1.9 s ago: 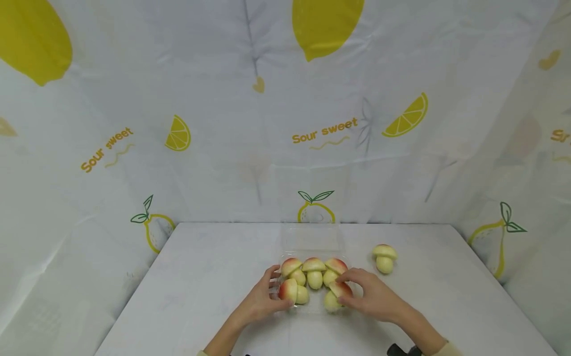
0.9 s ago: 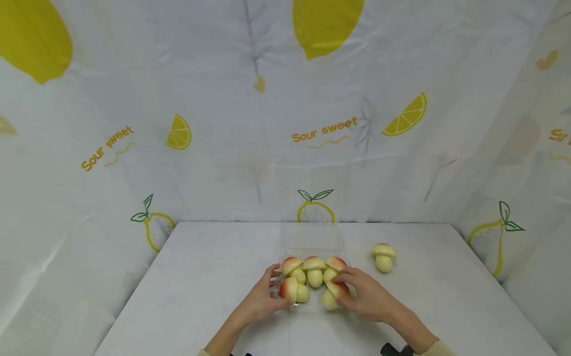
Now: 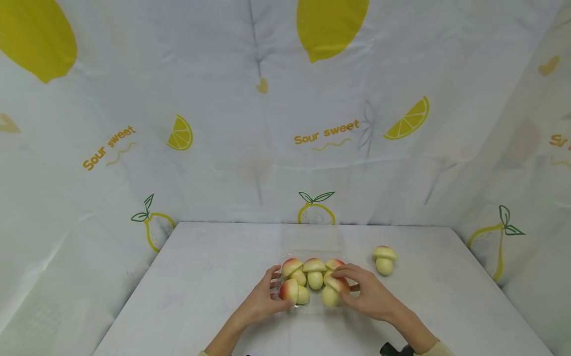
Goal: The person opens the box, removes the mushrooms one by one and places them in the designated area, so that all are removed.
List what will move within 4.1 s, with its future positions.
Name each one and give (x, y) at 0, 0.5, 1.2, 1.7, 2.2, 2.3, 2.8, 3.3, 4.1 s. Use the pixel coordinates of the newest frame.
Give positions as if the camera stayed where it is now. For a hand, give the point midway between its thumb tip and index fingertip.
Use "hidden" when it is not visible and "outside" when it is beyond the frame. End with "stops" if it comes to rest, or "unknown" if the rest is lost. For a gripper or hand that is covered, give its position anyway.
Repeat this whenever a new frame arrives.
red-capped toy mushroom: (334, 291) (335, 289) (348, 278) (364, 267) (377, 261) (380, 260) (398, 251) (409, 249) (411, 260)
right hand: (342, 287) (345, 284) (362, 274) (377, 264) (391, 258) (395, 257) (412, 249) (426, 245) (423, 255)

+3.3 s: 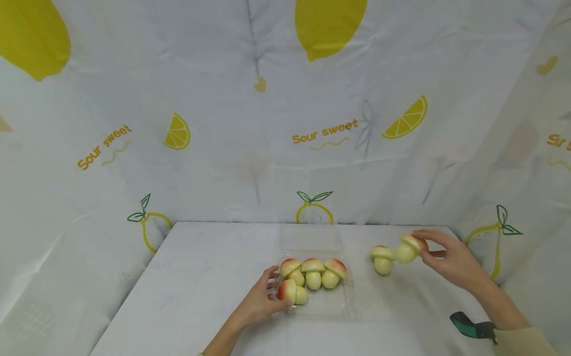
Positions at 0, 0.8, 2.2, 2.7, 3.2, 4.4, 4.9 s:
red-capped toy mushroom: (408, 249) (409, 260) (407, 267) stops
right hand: (424, 245) (422, 255) (419, 259) (423, 260) (410, 258) (363, 274) (345, 281)

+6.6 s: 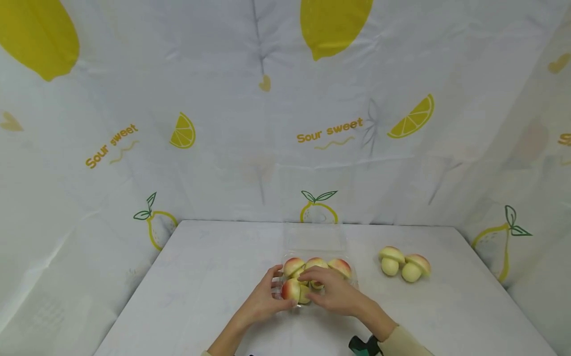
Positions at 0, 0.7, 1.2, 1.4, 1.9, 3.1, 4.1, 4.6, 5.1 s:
red-capped toy mushroom: (296, 293) (295, 293) (295, 291) (296, 290) (298, 286) (325, 279) (372, 283) (396, 286) (420, 286)
right hand: (309, 290) (298, 294) (297, 293) (298, 292) (299, 285) (329, 276) (376, 279) (403, 282) (427, 282)

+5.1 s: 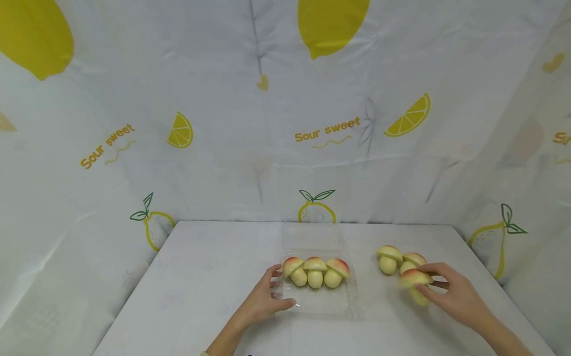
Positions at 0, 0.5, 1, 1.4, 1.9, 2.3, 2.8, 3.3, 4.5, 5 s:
red-capped toy mushroom: (418, 285) (436, 278) (445, 276) stops
right hand: (425, 280) (445, 271) (453, 268) (455, 268) (453, 268) (455, 268) (448, 267) (422, 261) (363, 262) (347, 267)

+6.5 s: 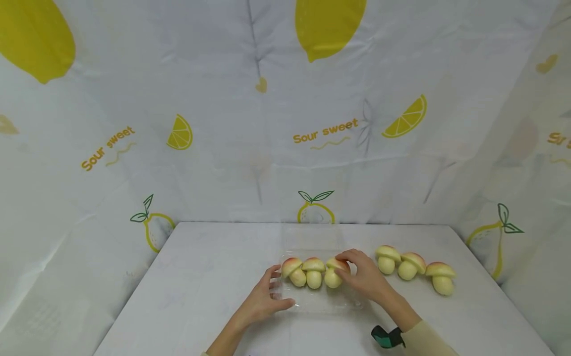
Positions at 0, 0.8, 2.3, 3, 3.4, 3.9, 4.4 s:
red-capped toy mushroom: (335, 273) (351, 278) (415, 290) (428, 299) (429, 299) stops
right hand: (342, 267) (360, 271) (426, 283) (435, 293) (434, 293) (434, 289) (422, 284)

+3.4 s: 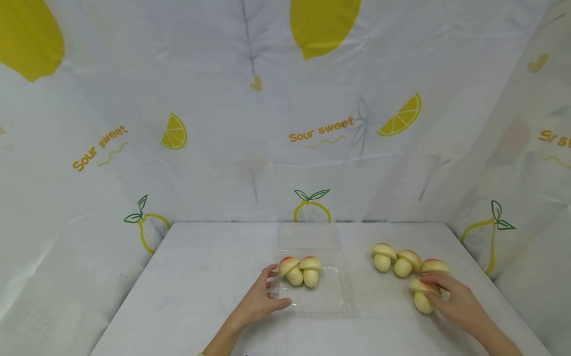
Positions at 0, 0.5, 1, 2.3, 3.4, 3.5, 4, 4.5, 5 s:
right hand: (429, 290) (429, 286) (418, 281) (357, 263) (323, 263) (322, 263) (317, 264) (315, 265) (320, 264)

